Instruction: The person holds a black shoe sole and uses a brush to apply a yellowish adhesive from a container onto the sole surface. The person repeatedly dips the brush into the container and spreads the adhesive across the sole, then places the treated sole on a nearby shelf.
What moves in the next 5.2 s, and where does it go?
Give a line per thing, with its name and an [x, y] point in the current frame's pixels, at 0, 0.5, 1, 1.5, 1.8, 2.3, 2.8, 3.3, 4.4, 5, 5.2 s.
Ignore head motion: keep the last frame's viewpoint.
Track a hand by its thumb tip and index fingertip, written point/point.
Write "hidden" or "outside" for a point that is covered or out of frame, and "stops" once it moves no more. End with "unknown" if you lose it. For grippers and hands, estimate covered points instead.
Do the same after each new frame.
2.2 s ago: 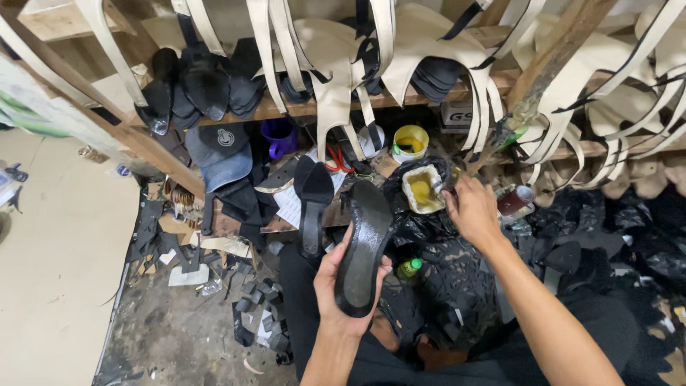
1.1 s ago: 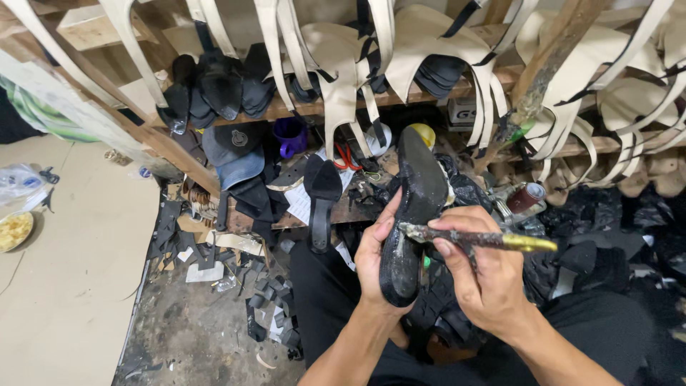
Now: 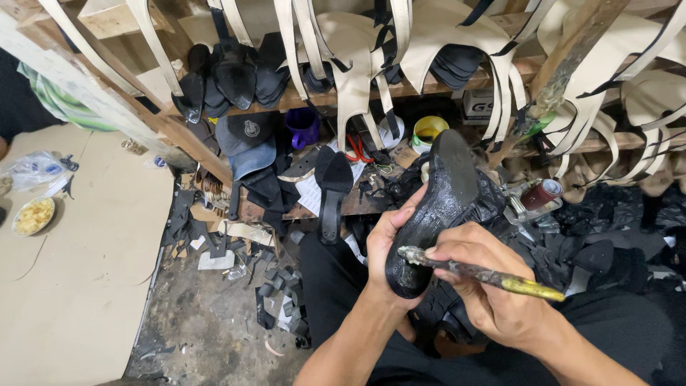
black shoe sole: [432, 214] [436, 220] [432, 236] [411, 224] [378, 216] [398, 253] [417, 263] [415, 265] [410, 257] [408, 250] [402, 247]
glue brush with yellow-tipped handle: [480, 274] [476, 296] [550, 228] [522, 203] [485, 251] [522, 237] [496, 242] [465, 260] [472, 259] [475, 260] [468, 277]
left hand: [406, 211]/[439, 179] [409, 216]/[443, 186] [407, 219]/[452, 211] [346, 193]/[408, 184] [332, 198]/[366, 165] [358, 217]/[396, 201] [388, 239]/[416, 211] [388, 238]/[415, 211] [382, 227]/[408, 206] [377, 216]/[404, 206] [375, 210]/[406, 203]
right hand: [436, 268]/[435, 251] [436, 297]/[429, 279] [500, 244]/[483, 234] [536, 206]/[512, 196] [501, 250]/[479, 240] [473, 230]/[475, 209] [453, 218]/[464, 199] [432, 233]/[441, 215] [436, 248]/[438, 231] [437, 255]/[432, 238] [429, 280]/[424, 264]

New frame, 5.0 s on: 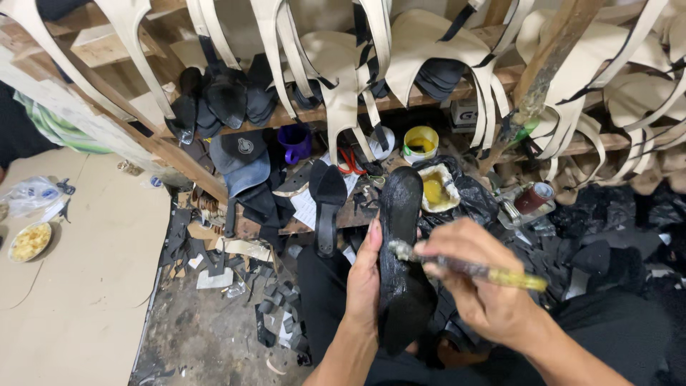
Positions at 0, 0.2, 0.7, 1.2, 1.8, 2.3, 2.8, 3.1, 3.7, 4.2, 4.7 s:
glue brush with yellow-tipped handle: [467, 267] [462, 284] [432, 340] [435, 337] [438, 305] [472, 239] [476, 228] [473, 219] [476, 285] [477, 277] [443, 290]
left hand: [371, 227]/[397, 216] [368, 221]/[399, 213] [365, 210]/[402, 211] [372, 209]/[407, 220] [369, 208]/[402, 210] [373, 217]/[402, 216] [379, 224]/[404, 221] [378, 228]/[404, 224] [380, 231]/[403, 204] [378, 232]/[402, 205] [363, 220]/[401, 222]
right hand: [430, 264]/[424, 247] [423, 289]/[417, 273] [420, 324]/[405, 291] [416, 330]/[402, 295] [411, 319]/[401, 306] [432, 257]/[426, 242] [436, 240]/[432, 229] [434, 209]/[437, 196] [440, 248]/[441, 239] [435, 253]/[435, 243] [419, 264]/[413, 249]

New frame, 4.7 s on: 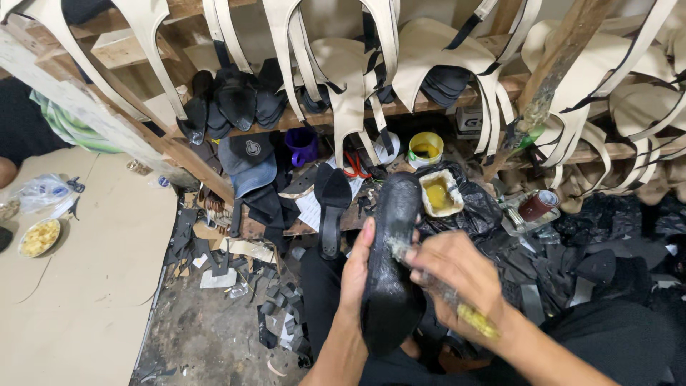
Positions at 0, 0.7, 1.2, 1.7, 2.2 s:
black shoe sole: [392, 263] [367, 241] [372, 249] [397, 265] [392, 264]
glue brush with yellow-tipped handle: [445, 293] [473, 299] [546, 268] [478, 276] [461, 246]
left hand: [367, 222]/[405, 225] [339, 201]/[376, 191] [343, 215]/[382, 200] [377, 240]/[406, 220] [369, 227]/[398, 219]
right hand: [421, 267]/[416, 251] [434, 301]/[427, 285] [501, 276]/[497, 263] [449, 249]/[457, 231] [460, 250]/[437, 245]

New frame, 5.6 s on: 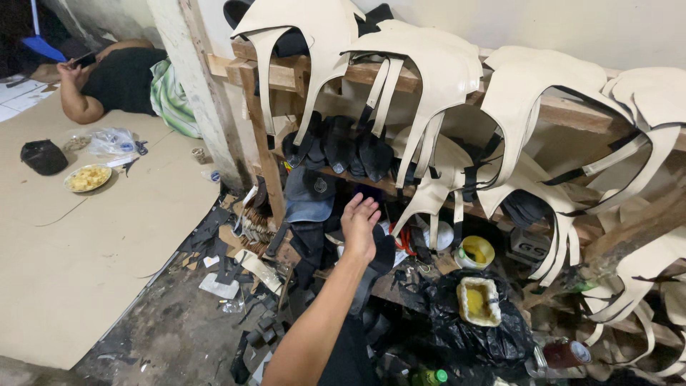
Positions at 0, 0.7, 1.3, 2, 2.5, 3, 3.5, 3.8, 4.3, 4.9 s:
black shoe sole: [378, 261] [371, 262] [341, 298] [344, 356] [370, 360] [431, 347] [437, 347] [450, 354] [454, 347] [454, 349]
glue brush with yellow-tipped handle: hidden outside [550, 343] [499, 298] [538, 302] [528, 356] [541, 334] [543, 318] [520, 374] [538, 357]
left hand: [369, 190]/[360, 175] [375, 285]/[366, 254] [328, 301]/[348, 282] [318, 350]/[340, 337] [351, 345]/[371, 329] [413, 332]/[436, 309] [422, 331]/[445, 309] [430, 333]/[456, 311] [435, 324]/[462, 299] [431, 331]/[460, 310]
right hand: [517, 351]/[495, 337] [530, 375]/[506, 358] [531, 325]/[528, 317] [475, 296]/[486, 299] [515, 310]/[520, 303] [487, 341]/[492, 323] [507, 328]/[505, 315] [506, 316]/[503, 304] [491, 344]/[501, 329] [495, 341]/[502, 326]

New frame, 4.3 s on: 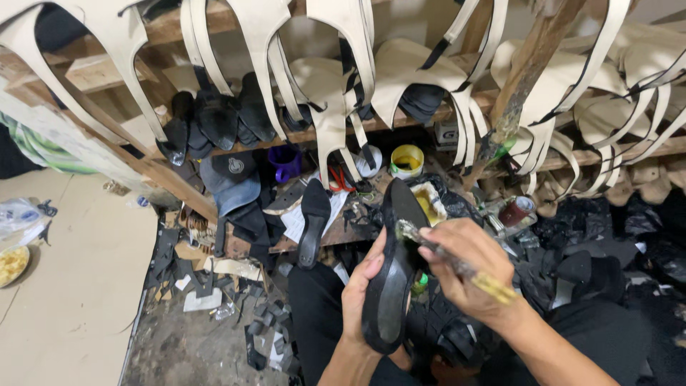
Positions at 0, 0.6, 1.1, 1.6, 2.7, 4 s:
black shoe sole: [393, 267] [399, 266] [397, 249] [404, 243] [410, 231] [428, 251]
glue brush with yellow-tipped handle: [456, 262] [467, 239] [462, 280] [470, 267] [476, 273] [456, 294]
left hand: [377, 252]/[397, 215] [379, 258]/[402, 224] [371, 246]/[389, 211] [372, 238]/[402, 208] [385, 231]/[408, 195] [405, 234]/[440, 214]
right hand: [426, 247]/[428, 231] [430, 242]/[430, 226] [425, 269]/[427, 251] [427, 256]/[427, 239] [431, 272]/[429, 254] [436, 316]/[422, 302]

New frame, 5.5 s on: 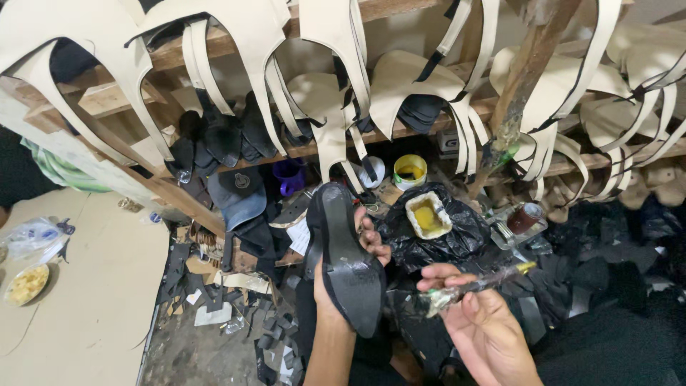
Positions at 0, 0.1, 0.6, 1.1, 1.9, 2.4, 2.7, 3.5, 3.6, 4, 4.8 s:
black shoe sole: [347, 261] [352, 268] [385, 294] [405, 297] [406, 299] [404, 299] [397, 295] [399, 299] [398, 300] [395, 295] [393, 293]
glue brush with yellow-tipped handle: [479, 285] [484, 279] [508, 263] [481, 274] [444, 291] [466, 277] [440, 276] [466, 255] [460, 262] [475, 267] [451, 284]
left hand: [337, 236]/[358, 210] [342, 243]/[362, 219] [358, 253]/[404, 253] [374, 277]/[398, 258] [379, 277]/[403, 256] [378, 267]/[408, 257] [370, 265]/[396, 258] [372, 266]/[409, 270] [370, 269]/[402, 268] [366, 265]/[401, 260] [369, 267]/[391, 253]
right hand: [467, 291]/[445, 282] [472, 290]/[453, 279] [464, 266]/[461, 245] [443, 253]/[454, 237] [417, 266]/[425, 247] [435, 252]/[442, 234] [416, 276]/[411, 256] [433, 245]/[439, 231] [434, 245]/[438, 231] [440, 248]/[446, 231] [431, 277]/[425, 250]

